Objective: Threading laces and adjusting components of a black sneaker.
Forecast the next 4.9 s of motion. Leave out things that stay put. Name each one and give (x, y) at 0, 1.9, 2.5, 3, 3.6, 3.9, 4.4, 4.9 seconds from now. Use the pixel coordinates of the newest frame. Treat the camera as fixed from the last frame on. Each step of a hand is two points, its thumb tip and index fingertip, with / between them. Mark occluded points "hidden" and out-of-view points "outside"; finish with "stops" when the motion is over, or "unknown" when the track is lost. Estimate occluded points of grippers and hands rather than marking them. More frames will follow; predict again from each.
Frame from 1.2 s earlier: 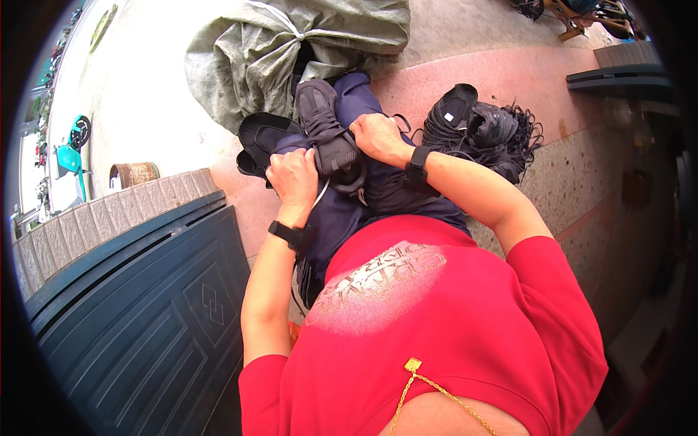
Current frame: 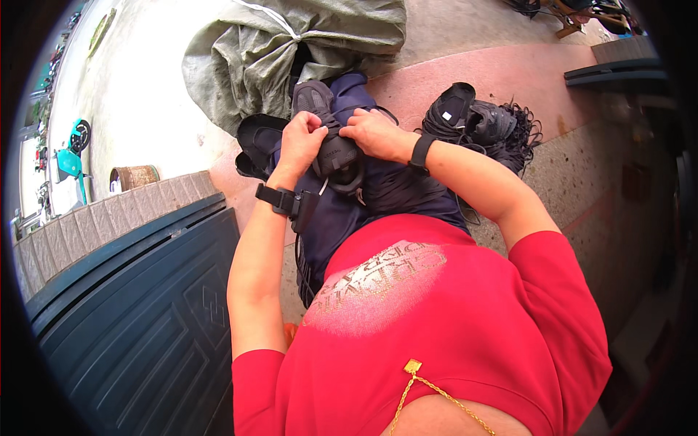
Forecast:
black shoelace: (327, 126) (314, 141) (322, 102) (302, 126) (322, 134) stops
left hand: (326, 130)/(317, 125) (281, 161)/(278, 155) (297, 151)/(291, 144) (347, 151)/(356, 136) (167, 160)/(171, 158) (254, 155)/(255, 148) (300, 165)/(299, 165) (309, 154)/(307, 155)
right hand: (356, 140)/(348, 137) (324, 157)/(325, 153) (331, 34)/(341, 56) outside/(316, 16) (416, 31)/(410, 35) (361, 135)/(361, 136) (357, 143)/(353, 139) (356, 141)/(355, 137)

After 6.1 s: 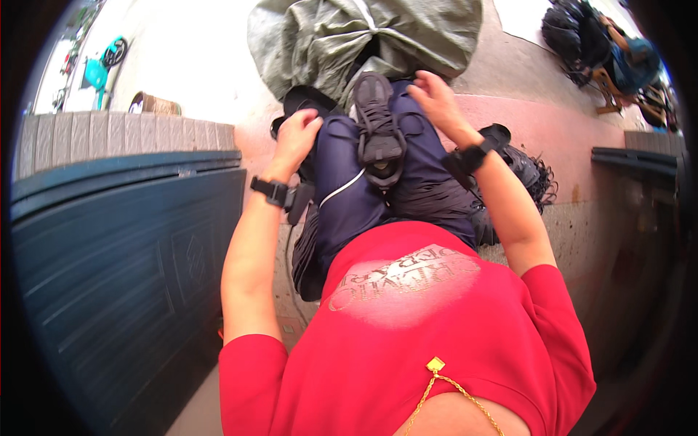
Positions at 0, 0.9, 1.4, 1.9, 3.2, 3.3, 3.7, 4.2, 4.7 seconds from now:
black sneaker upper: hidden (302, 246) (271, 139) (321, 103) (368, 120) (370, 121) (383, 125) (377, 117) (384, 123)
black sneaker upper with white label: hidden hidden (217, 204) (260, 150) (300, 163) stops
left hand: (317, 124)/(312, 117) (273, 261)/(264, 254) (232, 109)/(223, 93) (302, 151)/(308, 157) (361, 172)/(353, 155) (358, 167)/(348, 152) (380, 187)/(376, 170) (376, 181)/(372, 168) (359, 168)/(362, 158)
right hand: (410, 90)/(418, 76) (430, 108)/(429, 103) (270, 198)/(288, 164) (329, 124)/(322, 122) (411, 116)/(400, 123) (414, 122)/(405, 131) (408, 144)/(407, 143) (394, 133)/(395, 125) (407, 143)/(409, 134)

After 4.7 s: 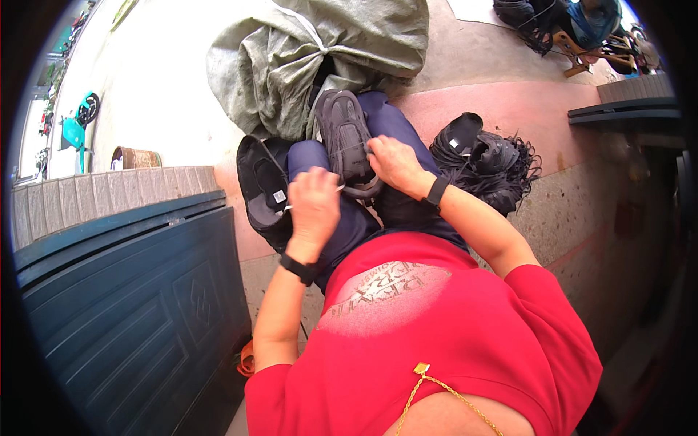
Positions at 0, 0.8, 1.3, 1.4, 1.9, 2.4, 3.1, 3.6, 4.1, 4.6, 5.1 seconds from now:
black sneaker upper: (347, 142) (346, 138) (348, 133) (348, 136) (347, 130) (348, 126) (346, 149) (364, 145) (364, 145) (364, 145) (350, 142)
black shoelace: hidden hidden hidden hidden hidden hidden hidden (399, 189) (378, 134) (346, 142) (342, 132)
left hand: (332, 190)/(332, 180) (311, 169)/(304, 161) (313, 107)/(304, 115) (320, 99)/(311, 105) (328, 99)/(318, 104) (321, 112)/(307, 120) (333, 162)/(328, 172) (389, 192)/(388, 186) (356, 140)/(364, 148) (344, 134)/(356, 149) (340, 146)/(330, 134)
right hand: (374, 156)/(374, 147) (345, 137)/(345, 137) (343, 116)/(345, 114) (346, 109)/(349, 107) (349, 105)/(348, 106) (356, 118)/(364, 120) (362, 166)/(374, 161) (413, 192)/(412, 187) (404, 133)/(402, 129) (356, 145)/(352, 138) (356, 131)/(357, 132)

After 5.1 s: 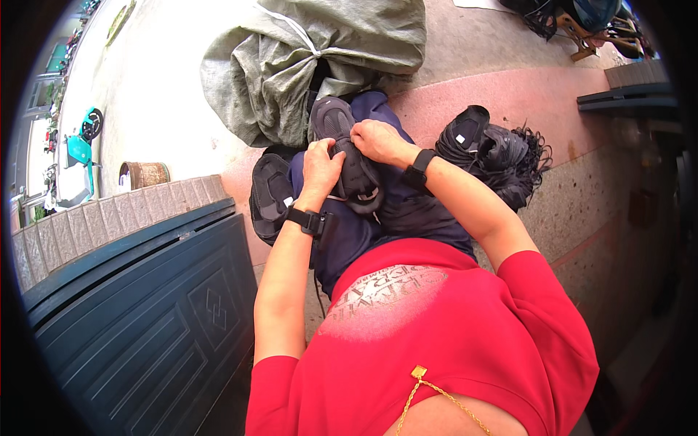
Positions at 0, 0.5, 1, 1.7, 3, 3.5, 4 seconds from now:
black shoelace: (342, 140) (338, 141) (342, 138) (339, 140) (336, 138) (359, 145) (362, 143)
left hand: (341, 153)/(331, 141) (340, 156)/(329, 141) (333, 149)/(333, 141) (328, 148)/(329, 143) (328, 139)/(319, 142) (84, 344)/(79, 342) (92, 247)/(84, 237)
right hand: (357, 138)/(358, 138) (349, 139)/(348, 143) (353, 138)/(352, 136) (351, 136)/(348, 131) (346, 135)/(348, 130) (595, 94)/(587, 82) (634, 49)/(626, 34)

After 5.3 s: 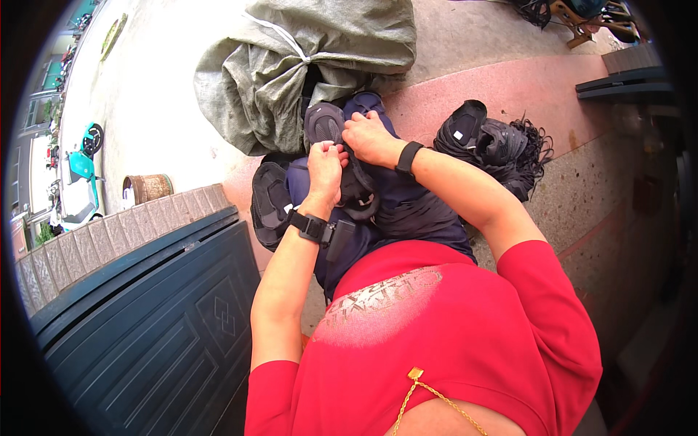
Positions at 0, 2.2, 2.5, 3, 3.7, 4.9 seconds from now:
black shoelace: (339, 145) (347, 149) (366, 162) (326, 149) (331, 140) (347, 153)
left hand: (333, 145)/(335, 143) (333, 151)/(332, 147) (338, 138)/(336, 136) (320, 157)/(318, 156) (325, 148)/(323, 148) (346, 186)/(345, 168)
right hand: (355, 148)/(354, 143) (361, 153)/(369, 155) (386, 177)/(398, 177) (334, 155)/(334, 145) (333, 143)/(338, 138) (369, 187)/(378, 185)

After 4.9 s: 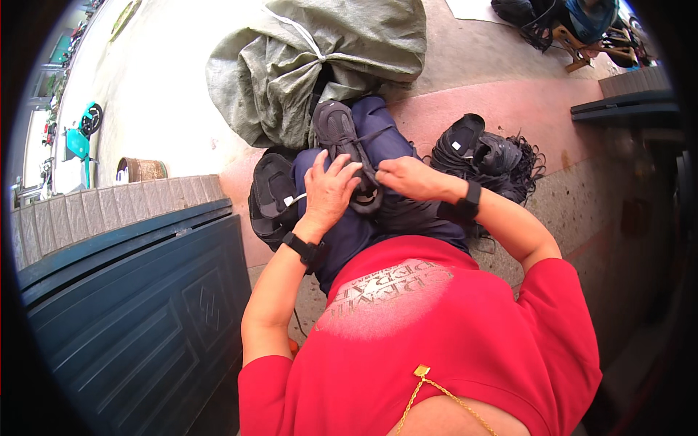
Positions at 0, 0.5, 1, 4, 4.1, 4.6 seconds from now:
black shoelace: (358, 145) (363, 142) (347, 139) (346, 154) (348, 152) (344, 147)
left hand: (353, 178)/(353, 161) (362, 149)/(363, 144) (348, 150)/(351, 147) (115, 206)/(115, 216) (138, 188)/(136, 199) (328, 152)/(333, 156)
right hand: (377, 179)/(384, 179) (380, 127)/(370, 136) (352, 135)/(337, 139) (475, 99)/(468, 102) (434, 122)/(428, 123) (366, 145)/(367, 143)

